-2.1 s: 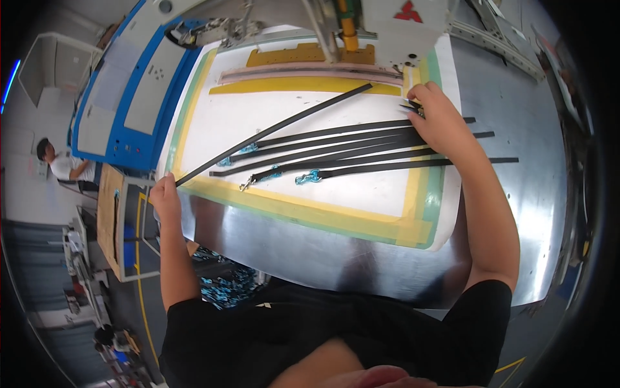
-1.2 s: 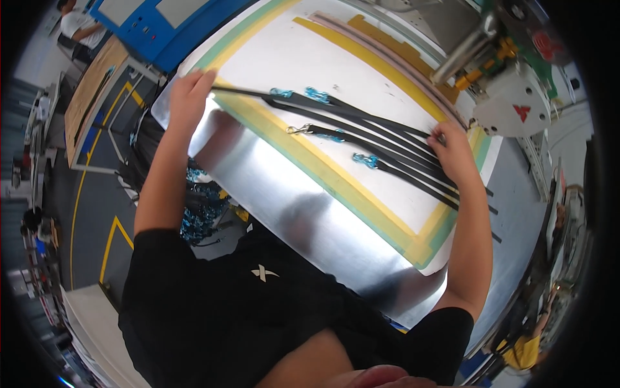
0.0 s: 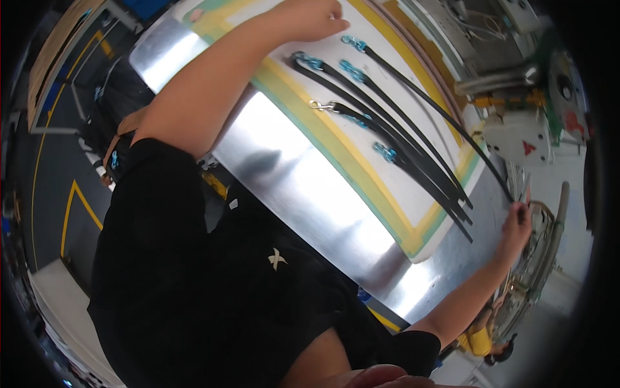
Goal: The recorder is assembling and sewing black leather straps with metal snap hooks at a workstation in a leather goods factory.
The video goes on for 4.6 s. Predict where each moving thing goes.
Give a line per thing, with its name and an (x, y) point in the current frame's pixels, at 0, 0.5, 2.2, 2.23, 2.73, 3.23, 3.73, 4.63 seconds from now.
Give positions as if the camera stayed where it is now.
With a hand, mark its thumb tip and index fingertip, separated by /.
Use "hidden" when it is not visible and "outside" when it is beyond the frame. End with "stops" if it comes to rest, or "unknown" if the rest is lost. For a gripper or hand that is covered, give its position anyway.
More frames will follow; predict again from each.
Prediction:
black leather strap with blue snap hook: (444, 113) (501, 342) hidden hidden hidden hidden hidden hidden
black leather strap with blue snap hook: (431, 191) (431, 191) (436, 182) (439, 184) (420, 177) (349, 91) (410, 72) (392, 42)
small black thread snips: (521, 215) hidden (410, 177) (410, 175) (384, 155) (345, 95) (440, 100) (406, 50)
left hand: (341, 24)/(332, 20) (297, 8)/(294, 4) (279, 23)/(291, 21) (281, 24)/(293, 22) (277, 38)/(290, 36) (328, 69)/(329, 74) (360, 34)/(353, 39) (358, 34)/(362, 25)

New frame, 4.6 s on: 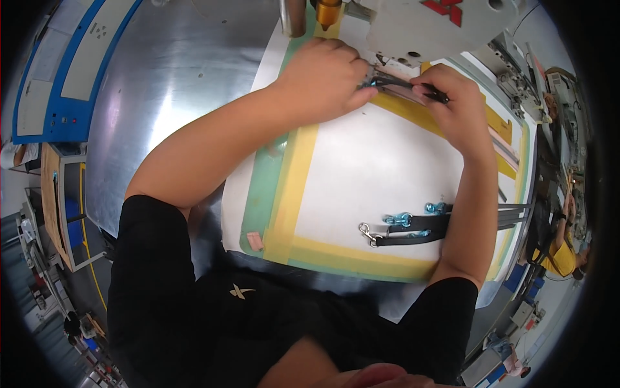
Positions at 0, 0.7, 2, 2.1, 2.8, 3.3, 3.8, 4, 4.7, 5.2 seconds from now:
black leather strap with blue snap hook: (412, 85) (473, 129) (416, 89) (435, 100) (461, 109) (459, 108) (445, 100) (461, 111) stops
small black thread snips: (435, 95) (417, 100) hidden hidden hidden hidden hidden (403, 93) (393, 99) (390, 99)
left hand: (364, 93)/(358, 70) (348, 77)/(375, 72) (349, 82)/(363, 74) (347, 81)/(363, 70) (335, 73)/(355, 58) (332, 79)/(357, 59) (356, 88)/(362, 66) (343, 102)/(353, 84) (349, 97)/(354, 65) (347, 98)/(350, 66)
right hand: (425, 97)/(420, 85) (423, 96)/(400, 78) (399, 77)/(423, 72) (413, 83)/(438, 79) (514, 155)/(532, 158) (518, 163)/(523, 161) (457, 108)/(462, 104) (397, 88)/(400, 74) (398, 101)/(389, 82) (395, 99)/(388, 82)

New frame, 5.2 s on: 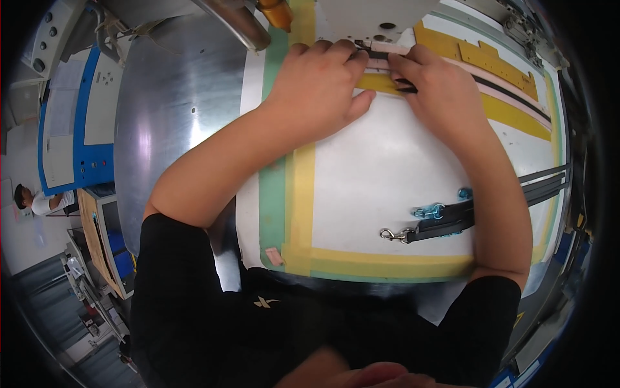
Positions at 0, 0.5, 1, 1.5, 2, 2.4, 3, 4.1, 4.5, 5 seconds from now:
black leather strap with blue snap hook: (480, 81) (480, 82) (479, 82) (481, 83) (482, 82) (441, 62) (500, 87) (459, 69) (463, 64) (466, 68)
small black thread snips: (406, 85) (406, 87) (408, 88) (413, 88) (406, 80) (457, 82) (443, 72) (466, 71) (491, 80) (484, 79)
left hand: (363, 94)/(358, 61) (364, 93)/(360, 60) (364, 94)/(361, 60) (371, 94)/(363, 63) (380, 91)/(365, 63) (379, 83)/(364, 57) (411, 92)/(390, 62) (432, 90)/(406, 60) (437, 97)/(412, 58) (454, 103)/(430, 65)
right hand: (411, 84)/(400, 68) (408, 82)/(397, 64) (409, 85)/(401, 67) (410, 82)/(398, 59) (407, 76)/(398, 58) (467, 85)/(443, 64) (458, 78)/(436, 62) (473, 75)/(451, 57) (494, 82)/(475, 62) (489, 82)/(468, 59)

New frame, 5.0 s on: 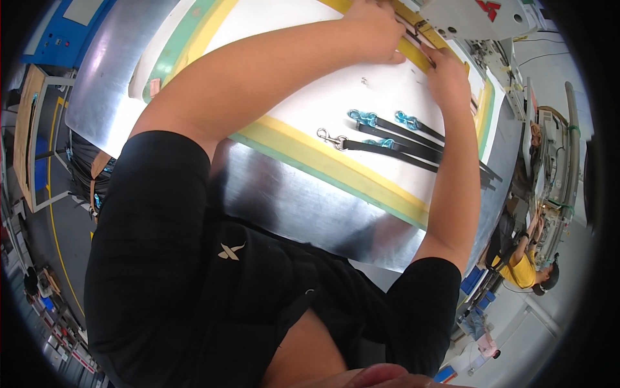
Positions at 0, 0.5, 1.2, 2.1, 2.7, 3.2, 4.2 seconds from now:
black leather strap with blue snap hook: (418, 46) (420, 46) (422, 46) (432, 57) (393, 25) (388, 22) (395, 29)
small black thread snips: (432, 64) (444, 76) (451, 82) (461, 93) (451, 89) (448, 88) (463, 95)
left hand: (398, 57)/(389, 30) (402, 62)/(395, 36) (413, 71)/(411, 46) (422, 80)/(421, 54) (427, 89)/(428, 62) (430, 91)/(429, 64) outside
right hand: (436, 67)/(424, 47) (448, 80)/(436, 60) (455, 85)/(443, 68) (464, 96)/(454, 82) (453, 90)/(446, 74) (447, 91)/(440, 71) (457, 100)/(458, 86)

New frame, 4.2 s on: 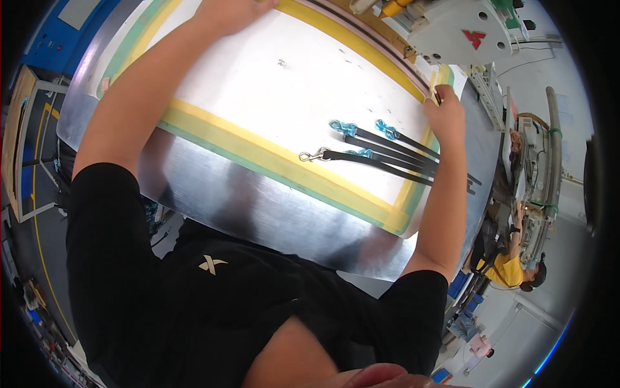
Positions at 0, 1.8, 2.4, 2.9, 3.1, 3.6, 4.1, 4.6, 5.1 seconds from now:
black leather strap with blue snap hook: (368, 34) (412, 61) (436, 97) (439, 96) (440, 97) (434, 92) stops
small black thread snips: (438, 98) hidden (405, 75) (408, 76) (409, 78) (391, 74) (392, 77) (396, 79) (398, 79)
left hand: (274, 3)/outside (319, 29)/(322, 3) (360, 77)/(375, 46) (354, 62)/(366, 39) (348, 46)/(360, 32) (354, 57)/(360, 34) (360, 64)/(361, 39) (365, 60)/(362, 36) (363, 59)/(359, 39)
right hand: (432, 103)/(434, 90) (363, 152)/(376, 123) (405, 74)/(404, 68) (403, 72)/(402, 65) (405, 73)/(404, 67) (392, 74)/(388, 57) stops

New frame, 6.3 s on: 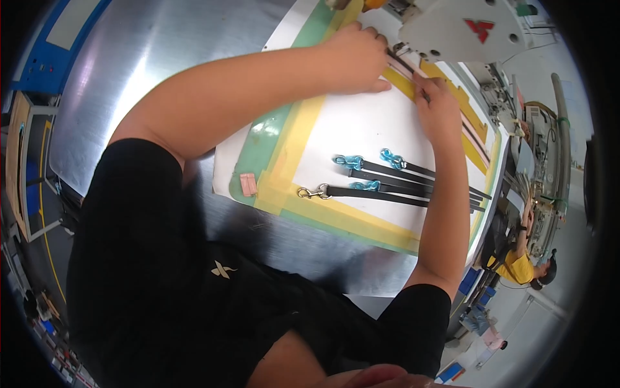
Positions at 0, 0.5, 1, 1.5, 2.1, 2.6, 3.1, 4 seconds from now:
black leather strap with blue snap hook: (461, 121) (452, 114) (459, 119) (435, 94) (432, 92) (430, 88) (431, 89) (402, 61)
small black thread snips: (425, 96) (416, 92) (427, 102) (432, 110) (433, 113) (446, 121) (452, 128) (461, 136)
left hand: (381, 86)/(369, 56) (379, 83)/(381, 52) (383, 86)/(378, 60) (392, 93)/(389, 65) (407, 106)/(405, 74) (417, 108)/(414, 80) (422, 118)/(418, 88) (431, 125)/(429, 99)
right hand: (421, 93)/(417, 76) (415, 93)/(411, 76) (428, 105)/(425, 88) (436, 113)/(431, 94) (438, 117)/(430, 97) (449, 124)/(442, 105) (454, 131)/(449, 111) (464, 138)/(458, 121)

